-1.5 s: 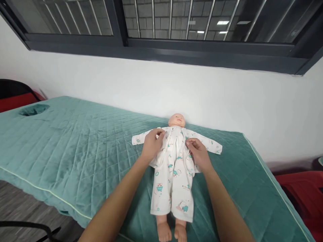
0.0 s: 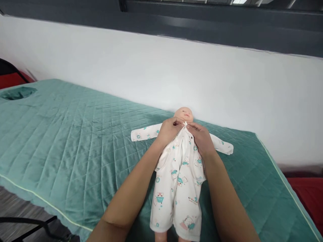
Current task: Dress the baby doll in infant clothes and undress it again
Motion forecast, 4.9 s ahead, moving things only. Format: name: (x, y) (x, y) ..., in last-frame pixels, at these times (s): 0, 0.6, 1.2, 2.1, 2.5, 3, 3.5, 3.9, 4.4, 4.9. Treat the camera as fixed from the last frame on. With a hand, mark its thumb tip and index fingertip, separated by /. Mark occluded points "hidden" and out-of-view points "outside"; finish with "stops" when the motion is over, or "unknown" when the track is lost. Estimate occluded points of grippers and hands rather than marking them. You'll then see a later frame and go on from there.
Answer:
white printed baby shirt: (182, 141) (181, 144) stops
left hand: (183, 125)/(185, 126) (184, 126)/(186, 125) (180, 131)/(181, 129) (189, 141)/(186, 141) (186, 143)/(181, 141) (183, 142)/(181, 141) (183, 144)/(182, 137) (178, 148)/(178, 145) (170, 158)/(169, 161) (180, 158)/(177, 157)
right hand: (186, 126)/(185, 125) (181, 132)/(183, 124) (187, 145)/(188, 142) (189, 141)/(188, 140) (188, 143)/(184, 141) (182, 148)/(184, 143) (180, 149)/(183, 143) (181, 151)/(184, 143) (192, 161)/(194, 167) (192, 159)/(201, 169)

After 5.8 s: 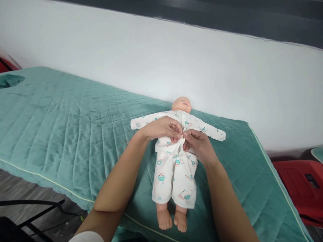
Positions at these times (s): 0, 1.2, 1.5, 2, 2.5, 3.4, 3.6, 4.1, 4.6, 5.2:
white printed baby shirt: (181, 128) (181, 126) (180, 125) (181, 127) (178, 133) (184, 127) (184, 128) (183, 132) (186, 138) (185, 137)
left hand: (184, 138)/(181, 137) (174, 136)/(171, 140) (178, 136)/(179, 137) (174, 142)/(177, 139) (154, 150)/(160, 146) (165, 142)/(163, 142) (161, 147)/(158, 153) (159, 152)/(157, 157) (167, 155)/(168, 148) (175, 165)/(181, 160)
right hand: (184, 133)/(183, 141) (185, 130)/(185, 137) (185, 130)/(185, 137) (181, 133)/(182, 139) (196, 141)/(193, 144) (195, 145)/(194, 142) (194, 146)/(193, 143) (199, 158)/(198, 153) (202, 161)/(198, 154) (200, 159)/(195, 158)

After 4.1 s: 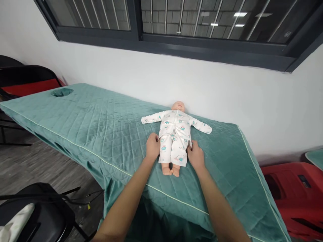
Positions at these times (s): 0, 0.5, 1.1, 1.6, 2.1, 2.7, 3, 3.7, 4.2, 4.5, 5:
left hand: (159, 139)/(157, 141) (163, 137)/(164, 133) (168, 143)/(173, 141) (164, 137)/(167, 139) (149, 122)/(149, 115) (142, 121)/(143, 115) (139, 121)/(140, 115) (141, 120)/(143, 114) (173, 114)/(177, 111) (173, 118)/(176, 114) (170, 129)/(171, 123)
right hand: (189, 145)/(189, 143) (187, 142)/(185, 138) (185, 139)/(181, 138) (183, 141)/(181, 143) (209, 125)/(210, 127) (209, 125)/(211, 124) (208, 125)/(211, 124) (210, 126)/(210, 123) (179, 115)/(178, 111) (179, 117)/(178, 112) (178, 129)/(180, 119)

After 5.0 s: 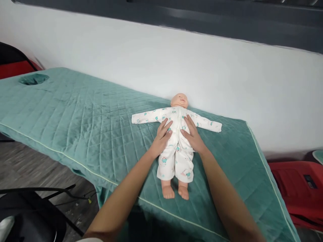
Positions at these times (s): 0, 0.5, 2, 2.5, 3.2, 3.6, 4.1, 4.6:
left hand: (171, 131)/(173, 122) (159, 177)/(162, 164) (177, 190)/(180, 187) (180, 175)/(184, 173) (174, 183)/(178, 183) (177, 195)/(181, 196) (170, 197)/(176, 193) (157, 167)/(161, 158)
right hand: (181, 130)/(184, 117) (182, 178)/(180, 167) (190, 182)/(188, 171) (199, 189)/(192, 188) (190, 198)/(188, 196) (196, 199)/(196, 201) (190, 200)/(186, 197) (177, 193)/(171, 194)

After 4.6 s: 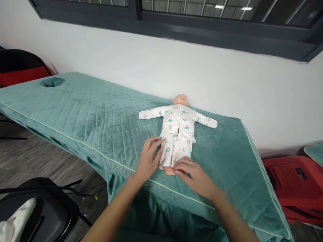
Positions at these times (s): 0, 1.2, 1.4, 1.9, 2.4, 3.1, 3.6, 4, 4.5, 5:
left hand: (162, 149)/(165, 142) (170, 108)/(174, 110) (174, 109)/(176, 111) (175, 112)/(174, 112) (164, 140)/(161, 134) (161, 158)/(164, 147) (166, 166)/(167, 153) (176, 161)/(177, 157) (129, 167)/(134, 164) (158, 117)/(160, 107)
right hand: (178, 167)/(174, 168) (191, 115)/(187, 114) (194, 114)/(190, 113) (192, 116)/(190, 116) (197, 134)/(189, 133) (189, 147)/(192, 141) (187, 156)/(195, 144) (176, 158)/(175, 159) (205, 164)/(199, 163) (178, 136)/(177, 125)

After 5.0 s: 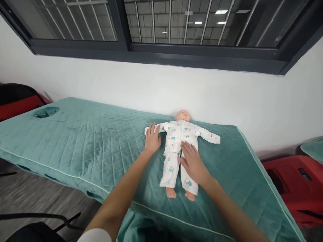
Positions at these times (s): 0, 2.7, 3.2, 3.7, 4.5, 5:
cream baby garment: hidden hidden (255, 169) (243, 176) (233, 160) (233, 160)

